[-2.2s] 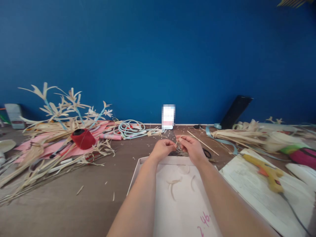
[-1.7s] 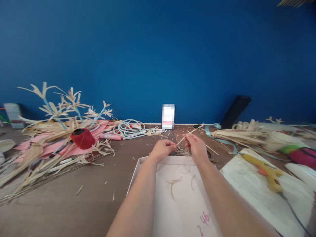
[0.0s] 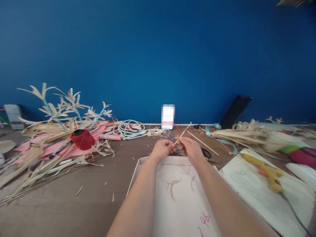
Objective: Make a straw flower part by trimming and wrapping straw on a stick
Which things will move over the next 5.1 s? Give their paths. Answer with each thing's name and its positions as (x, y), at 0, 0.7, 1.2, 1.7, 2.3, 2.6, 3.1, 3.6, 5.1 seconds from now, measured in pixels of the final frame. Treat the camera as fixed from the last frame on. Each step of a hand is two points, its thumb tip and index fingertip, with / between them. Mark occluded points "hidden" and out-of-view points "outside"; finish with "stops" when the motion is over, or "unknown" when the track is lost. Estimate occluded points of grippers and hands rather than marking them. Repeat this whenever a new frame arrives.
thin straw strip: (182, 134) (176, 140) (179, 136) (183, 135) (177, 141) (177, 142) (179, 142) (178, 141) (182, 139)
left hand: (175, 145)/(175, 148) (177, 145)/(177, 148) (177, 146)/(174, 147) (178, 144)/(178, 147) (175, 145)/(175, 145) (175, 144)/(174, 146) (174, 144)/(176, 144) (173, 145)/(175, 146) (168, 144)/(170, 143)
right hand: (180, 138)/(177, 137) (177, 140)/(176, 141) (178, 140)/(179, 142) (182, 136)/(182, 136) (181, 136)/(183, 140) (183, 135)/(184, 137) (186, 135)/(183, 136) (186, 133)/(185, 133) (186, 134)/(188, 136)

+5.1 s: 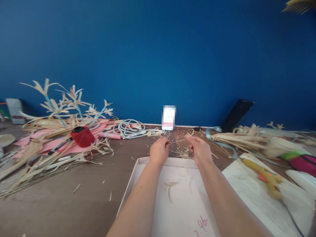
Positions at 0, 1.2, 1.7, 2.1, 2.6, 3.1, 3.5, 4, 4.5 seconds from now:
thin straw strip: (182, 140) (183, 142) (182, 143) (175, 143) (177, 143) (179, 143) (177, 144) (181, 143) (181, 135)
left hand: (167, 145)/(170, 144) (168, 146)/(172, 145) (168, 147)/(170, 147) (170, 146)/(172, 145) (177, 150)/(175, 143) (177, 147)/(178, 146) (174, 145)/(176, 147) stops
right hand: (187, 135)/(188, 138) (192, 133)/(193, 136) (192, 132)/(193, 137) (182, 139)/(181, 138) (181, 138)/(181, 137) (182, 137)/(183, 139) (184, 135)/(178, 136) (182, 137)/(182, 141) (179, 139)/(178, 136)

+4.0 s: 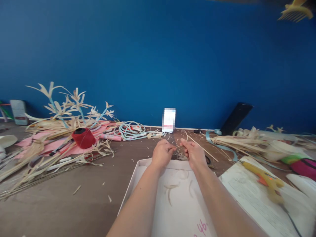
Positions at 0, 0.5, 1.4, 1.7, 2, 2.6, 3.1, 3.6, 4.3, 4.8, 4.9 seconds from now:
thin straw strip: (181, 145) (181, 137) (182, 143) (176, 144) (177, 145) (176, 146) (173, 145) (173, 142) stops
left hand: (175, 148)/(177, 148) (174, 148)/(176, 149) (174, 148)/(176, 148) (173, 147)/(176, 148) (174, 147)/(176, 147) (175, 147)/(177, 147) (170, 143)/(171, 145) (172, 143)/(173, 146) (173, 144)/(174, 142) stops
right hand: (182, 140)/(182, 144) (179, 142)/(178, 139) (181, 143)/(179, 138) (181, 141)/(179, 138) (181, 140)/(180, 139) (178, 148)/(173, 146) (177, 147)/(174, 145) (177, 144)/(174, 143) (178, 142)/(178, 144) stops

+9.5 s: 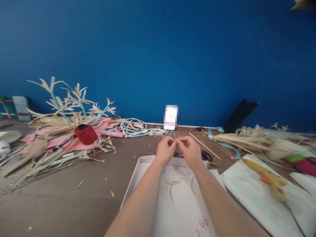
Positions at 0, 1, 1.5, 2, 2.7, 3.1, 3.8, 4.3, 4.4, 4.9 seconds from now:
right hand: (178, 140)/(179, 140) (178, 141)/(179, 140) (178, 141)/(179, 141) (180, 142)/(177, 140) (178, 143)/(177, 142) (178, 142)/(180, 142) (180, 144)/(178, 135) stops

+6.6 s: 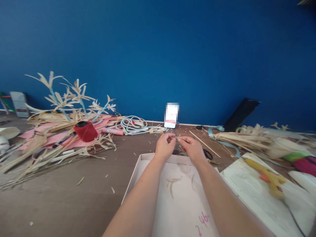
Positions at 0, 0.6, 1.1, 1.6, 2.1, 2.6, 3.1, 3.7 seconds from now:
left hand: (174, 139)/(175, 135) (175, 142)/(174, 142) (174, 141)/(175, 138) (173, 140)/(175, 134) (170, 136)/(170, 132) (175, 140)/(178, 136) (173, 139)/(175, 138) (172, 139)/(174, 138)

